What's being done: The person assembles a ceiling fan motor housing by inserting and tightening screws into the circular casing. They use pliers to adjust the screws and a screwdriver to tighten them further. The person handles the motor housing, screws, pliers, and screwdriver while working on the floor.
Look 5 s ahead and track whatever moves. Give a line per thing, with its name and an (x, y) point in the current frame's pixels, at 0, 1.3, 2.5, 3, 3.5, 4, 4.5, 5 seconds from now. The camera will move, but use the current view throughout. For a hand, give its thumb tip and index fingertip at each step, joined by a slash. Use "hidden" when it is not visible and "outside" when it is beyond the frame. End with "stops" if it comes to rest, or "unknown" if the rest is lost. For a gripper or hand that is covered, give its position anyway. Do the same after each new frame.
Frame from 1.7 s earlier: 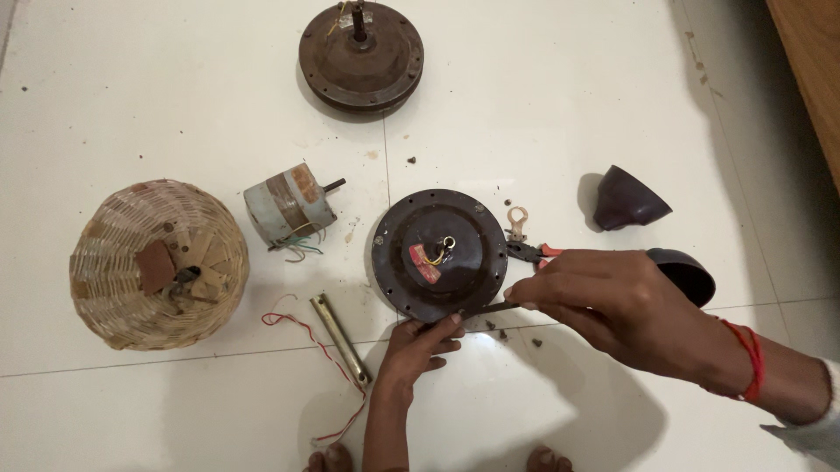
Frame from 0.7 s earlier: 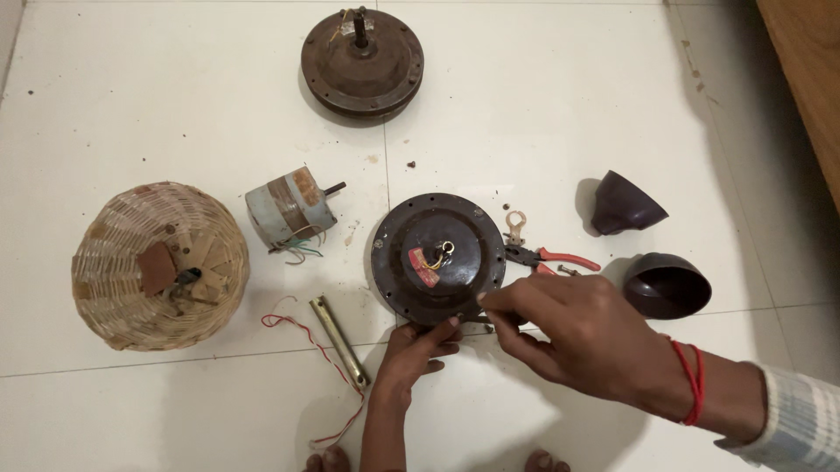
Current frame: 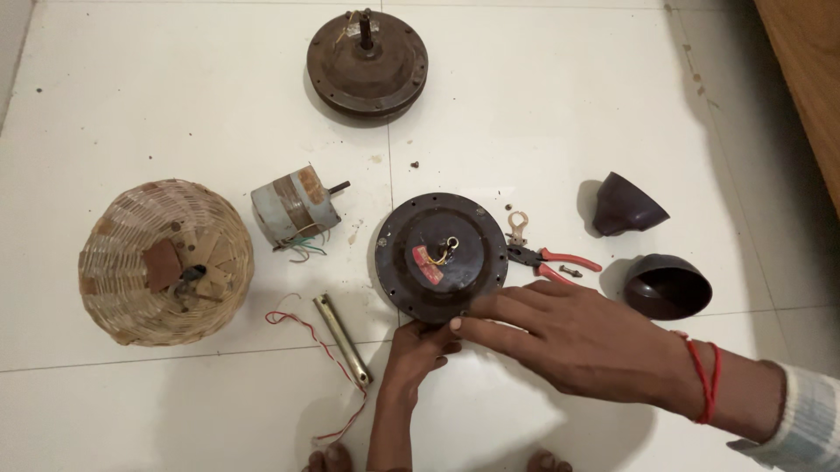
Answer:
dark metal screwdriver with loop handle: (467, 316) (462, 317) (490, 336) (507, 300) stops
right hand: (525, 346)/(462, 320) (510, 354)/(455, 336) (493, 359)/(518, 333) (517, 314)/(517, 297) (518, 316)/(519, 301) (517, 308)/(526, 303) stops

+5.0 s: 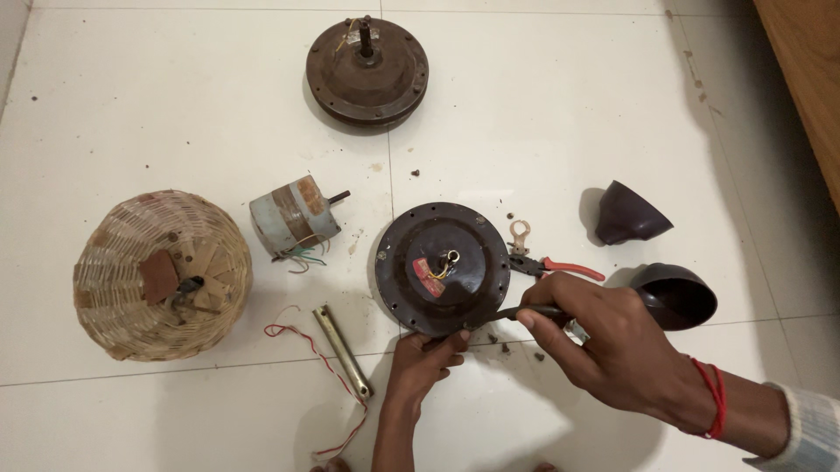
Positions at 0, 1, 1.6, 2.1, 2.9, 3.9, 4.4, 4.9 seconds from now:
dark metal screwdriver with loop handle: (513, 312) (513, 314) (512, 318) (511, 347) (497, 328) (489, 328) (493, 336) (485, 329)
right hand: (526, 319)/(535, 316) (528, 320)/(537, 316) (523, 330)/(540, 320) (525, 362)/(534, 345) (522, 342)/(528, 335) (553, 354)/(533, 341) (509, 374)/(516, 354) (504, 343)/(508, 322)

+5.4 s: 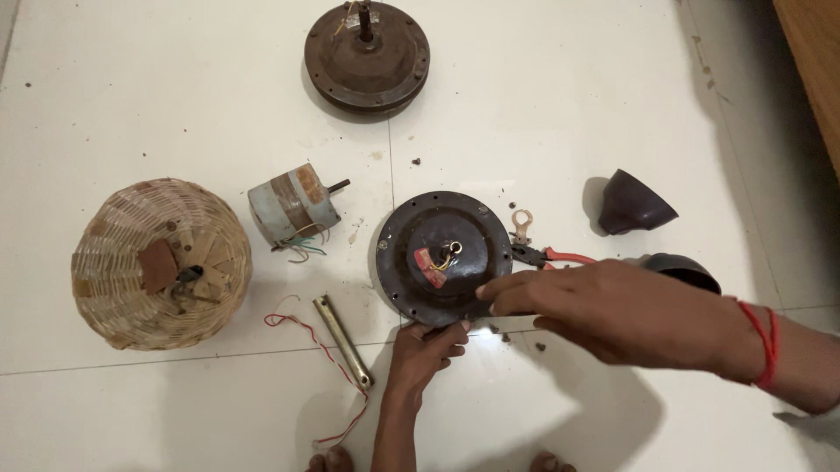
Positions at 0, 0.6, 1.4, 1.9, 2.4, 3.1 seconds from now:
dark metal screwdriver with loop handle: (483, 312) (500, 328) (504, 307) (501, 320) (498, 326) (472, 323)
right hand: (542, 333)/(498, 306) (522, 348)/(513, 309) (525, 311)/(501, 293) (522, 345)/(516, 322) (508, 350)/(510, 325) (521, 350)/(513, 344)

